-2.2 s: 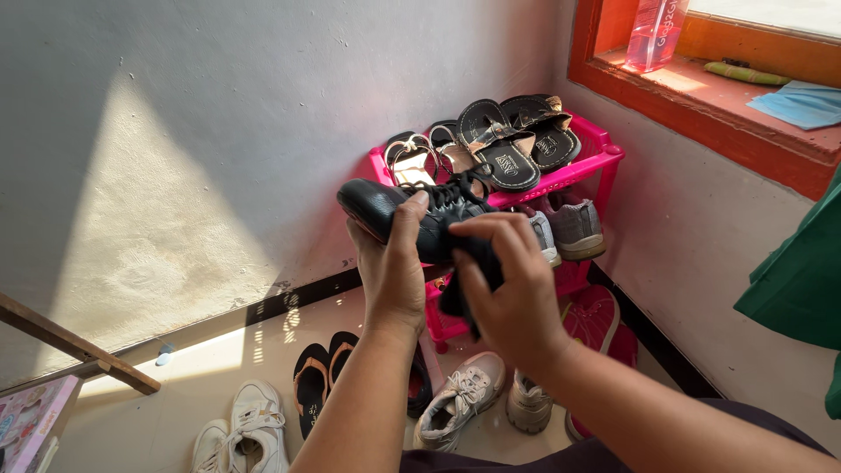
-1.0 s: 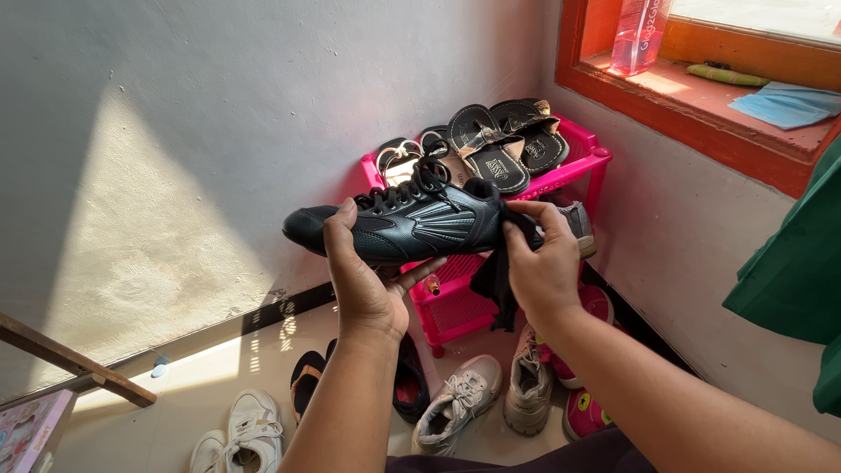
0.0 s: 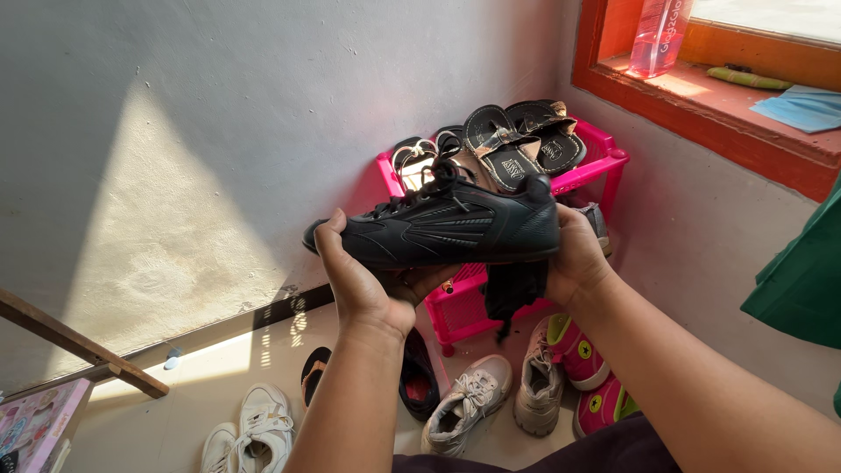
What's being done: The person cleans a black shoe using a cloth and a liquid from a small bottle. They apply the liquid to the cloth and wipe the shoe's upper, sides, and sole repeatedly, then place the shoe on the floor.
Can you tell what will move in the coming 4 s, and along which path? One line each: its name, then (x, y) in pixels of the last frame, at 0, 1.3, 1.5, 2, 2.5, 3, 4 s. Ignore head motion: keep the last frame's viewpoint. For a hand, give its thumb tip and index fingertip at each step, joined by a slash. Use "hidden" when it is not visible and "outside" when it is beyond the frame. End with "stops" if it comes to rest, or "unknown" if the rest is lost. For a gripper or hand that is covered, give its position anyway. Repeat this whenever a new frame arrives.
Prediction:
black lace-up shoe: (436, 227) (418, 226) (419, 221) (423, 226) (400, 222) (406, 222) (435, 233)
black cloth: (515, 286) (470, 284) (475, 275) (464, 288) (464, 281) (467, 279) (495, 279)
left hand: (338, 213)/(391, 208) (416, 197)/(368, 212) (418, 195)/(381, 203) (425, 202)/(378, 214) (372, 201)/(349, 215) (390, 201)/(351, 212) (432, 206)/(396, 209)
right hand: (533, 196)/(502, 203) (461, 260)/(448, 219) (472, 250)/(459, 218) (455, 273)/(447, 233) (458, 279)/(451, 246) (462, 267)/(456, 234) (493, 238)/(484, 217)

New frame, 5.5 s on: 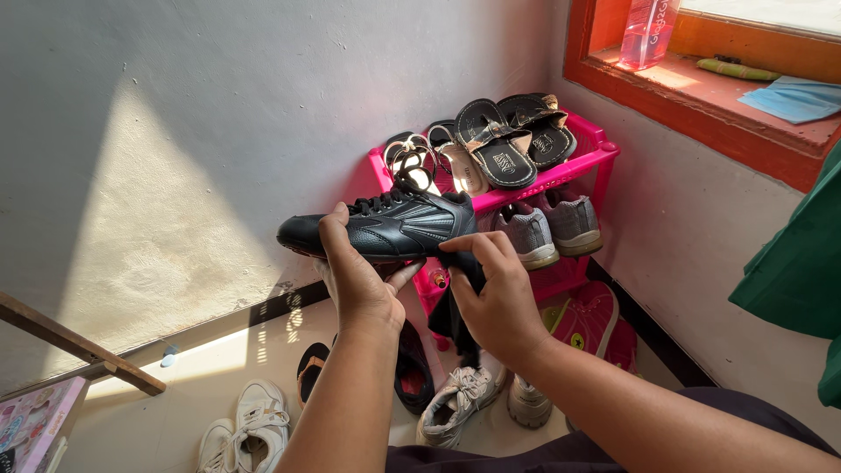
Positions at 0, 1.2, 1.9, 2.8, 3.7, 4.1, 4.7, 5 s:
black lace-up shoe: (385, 227) (400, 224) (442, 246) (484, 272) (449, 259) (441, 244) stops
black lace-up shoe: (411, 369) (411, 369) (411, 369) (411, 369) (411, 369) (411, 369) (383, 334) (396, 340)
black cloth: (457, 300) (493, 275) (576, 283) (557, 342) (500, 318) (452, 316) (479, 335) (468, 328)
left hand: (343, 204)/(346, 213) (353, 204)/(366, 210) (354, 211)/(408, 229) (386, 223)/(363, 233) (333, 252)/(302, 264) (355, 304)/(336, 293) (414, 365)/(396, 364) (443, 394)/(425, 393)
right hand: (458, 274)/(449, 249) (500, 233)/(497, 214) (539, 248)/(519, 213) (502, 298)/(527, 268) (466, 278)/(478, 240) (437, 288)/(438, 261) (441, 301)/(443, 267) (446, 287)/(459, 278)

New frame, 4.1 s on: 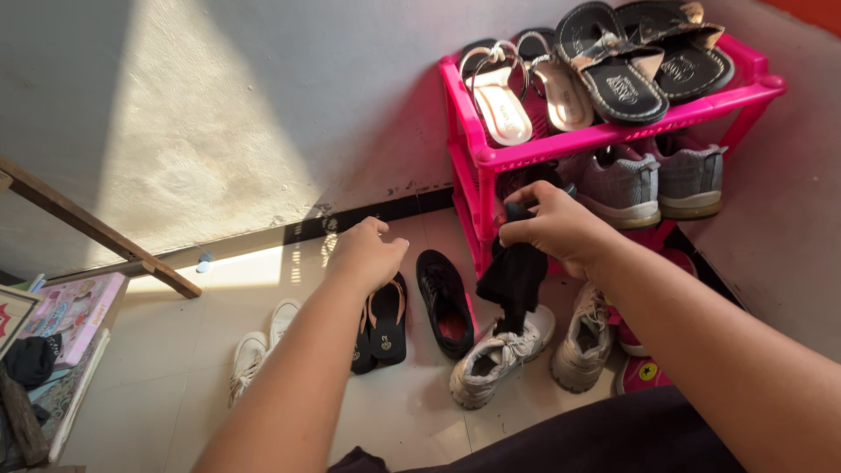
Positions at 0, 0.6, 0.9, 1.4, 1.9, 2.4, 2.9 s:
black lace-up shoe: (444, 302) (441, 298) (447, 301) (425, 310) (372, 259) (427, 241) (431, 231)
black cloth: (514, 273) (540, 298) (525, 288) (526, 261) (519, 253) (495, 257) (526, 274)
small clear bottle with gold cap: (499, 223) (499, 223) (504, 221) (504, 209) (483, 238) (467, 230) (506, 216)
left hand: (401, 244)/(379, 229) (451, 316)/(431, 313) (477, 350)/(457, 346) (441, 326)/(411, 334) (385, 268)/(367, 277) (402, 216)/(395, 233) (418, 235)/(408, 251)
right hand: (502, 238)/(504, 206) (499, 253)/(506, 215) (505, 239)/(521, 230) (515, 201)/(533, 196) (522, 173)/(516, 177) (524, 152)/(504, 143) (503, 198)/(512, 151)

